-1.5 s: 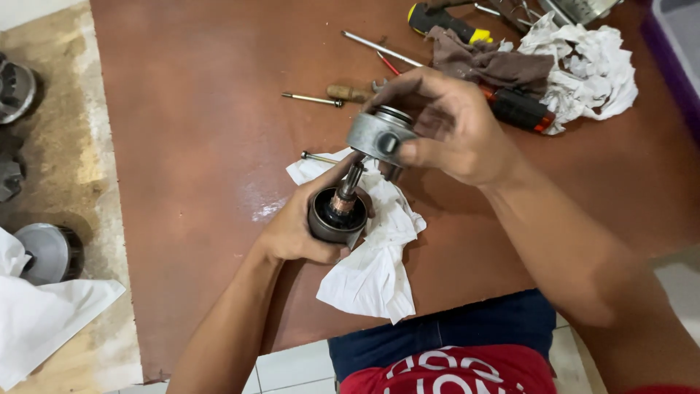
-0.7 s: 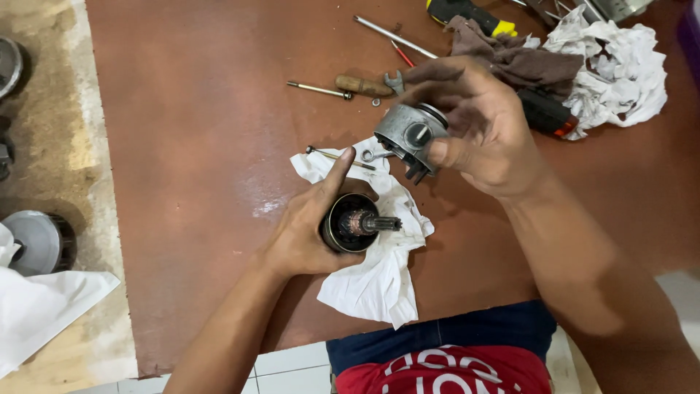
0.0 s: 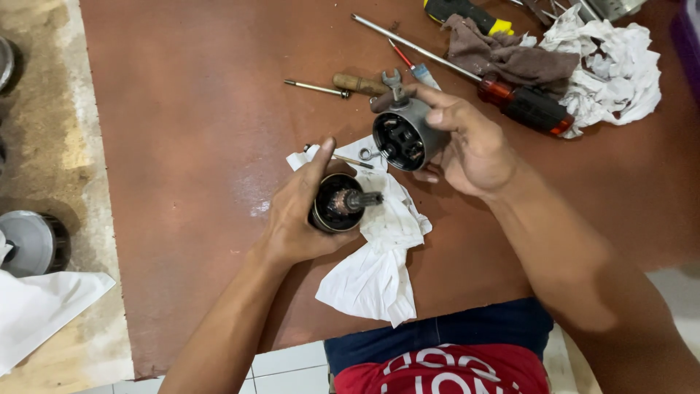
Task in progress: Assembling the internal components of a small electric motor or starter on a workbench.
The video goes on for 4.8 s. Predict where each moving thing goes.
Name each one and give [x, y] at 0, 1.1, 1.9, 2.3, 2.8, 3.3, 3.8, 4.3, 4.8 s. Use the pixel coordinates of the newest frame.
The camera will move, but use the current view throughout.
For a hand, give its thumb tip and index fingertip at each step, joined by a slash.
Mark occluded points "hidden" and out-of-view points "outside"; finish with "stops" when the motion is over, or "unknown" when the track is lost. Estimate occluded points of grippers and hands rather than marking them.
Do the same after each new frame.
starter motor body with armature: [337, 204] [338, 188] [334, 191] [335, 190] [335, 192] [333, 195] [333, 197] [332, 195] [331, 190]
silver motor end cap: [410, 134] [389, 159] [374, 178] [376, 171] [371, 178] [362, 182] stops
left hand: [361, 214]/[326, 141] [351, 198]/[295, 131] [353, 197]/[301, 131] [356, 194]/[306, 130] [364, 197]/[306, 132] [366, 199]/[304, 134] [368, 201]/[304, 136] [363, 197]/[304, 134] [365, 196]/[288, 124]
right hand: [434, 117]/[380, 104] [389, 197]/[372, 121] [379, 217]/[373, 141] [380, 208]/[380, 132] [376, 213]/[371, 142] [367, 218]/[364, 147] [363, 218]/[366, 151] [361, 219]/[368, 153] [356, 218]/[360, 151]

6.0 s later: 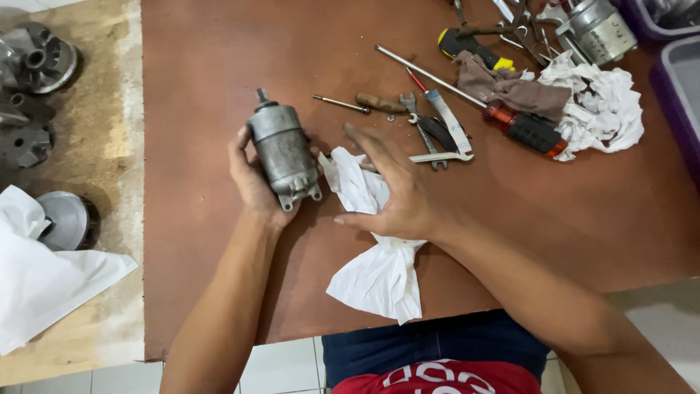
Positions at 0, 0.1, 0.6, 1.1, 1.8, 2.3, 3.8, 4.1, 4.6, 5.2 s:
starter motor body with armature: [287, 162] [303, 168] [333, 190] [340, 188] [372, 139] [382, 128] [350, 133] [338, 131] [332, 118] [336, 97]
silver motor end cap: [272, 119] [295, 123] [336, 151] [342, 145] [344, 119] [345, 117] hidden hidden hidden [350, 138]
left hand: [236, 122]/[291, 128] [238, 122]/[312, 129] [264, 142]/[330, 126] [263, 130]/[352, 135] [287, 169]/[350, 131] [368, 219]/[349, 118] [348, 150]/[342, 158] [326, 140]/[330, 117] [359, 154]/[328, 109] [361, 129]/[333, 101]
right hand: [332, 222]/[346, 127] [330, 229]/[350, 119] [332, 229]/[336, 139] [343, 232]/[346, 131] [412, 150]/[370, 95] [421, 120]/[384, 119] [354, 127]/[367, 151] [346, 122]/[360, 138] [339, 91]/[373, 132] [380, 67]/[391, 116]

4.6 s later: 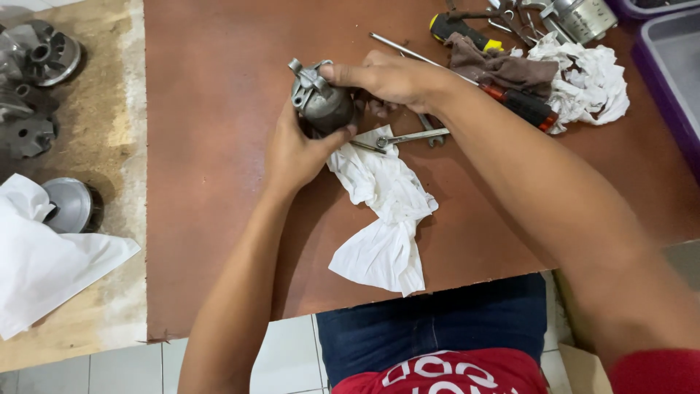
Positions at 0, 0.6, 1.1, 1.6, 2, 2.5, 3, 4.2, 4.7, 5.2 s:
starter motor body with armature: [322, 100] [325, 83] [301, 87] [303, 90] [303, 89] [306, 93] [324, 97] [340, 106] [339, 95] [336, 95]
long through bolt: [364, 144] [364, 144] [369, 142] [393, 102] [390, 101] [385, 129] [374, 123] stops
left hand: [348, 134]/[318, 93] [349, 111]/[323, 89] [328, 105]/[311, 98] [326, 109]/[312, 104] [325, 108]/[313, 103] [331, 115]/[314, 99] [351, 123]/[323, 101] [360, 127]/[326, 99] stops
right hand: [328, 73]/[359, 112] [364, 53]/[377, 99] [386, 150]/[388, 146] [414, 116]/[416, 108] [413, 117]/[416, 112] [396, 119]/[402, 118] [384, 111]/[393, 112] [333, 72]/[316, 76] [411, 129]/[411, 118] [392, 128]/[398, 119]

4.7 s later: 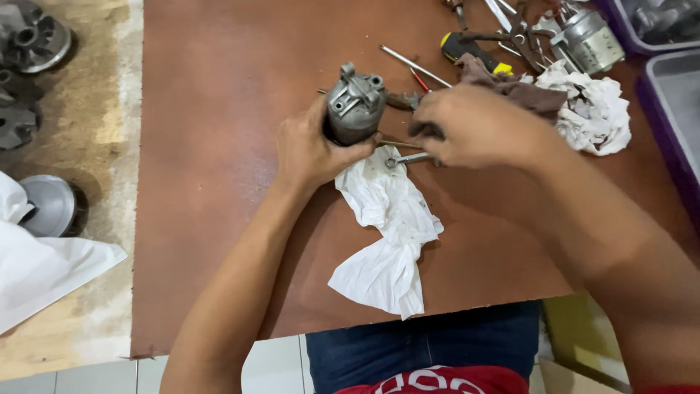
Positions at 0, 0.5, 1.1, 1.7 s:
long through bolt: [398, 143] [392, 141] [438, 44] [355, 76]
right hand: [426, 148]/[426, 136] [403, 144]/[409, 134] [442, 32]/[461, 3] [357, 76]/[371, 40]

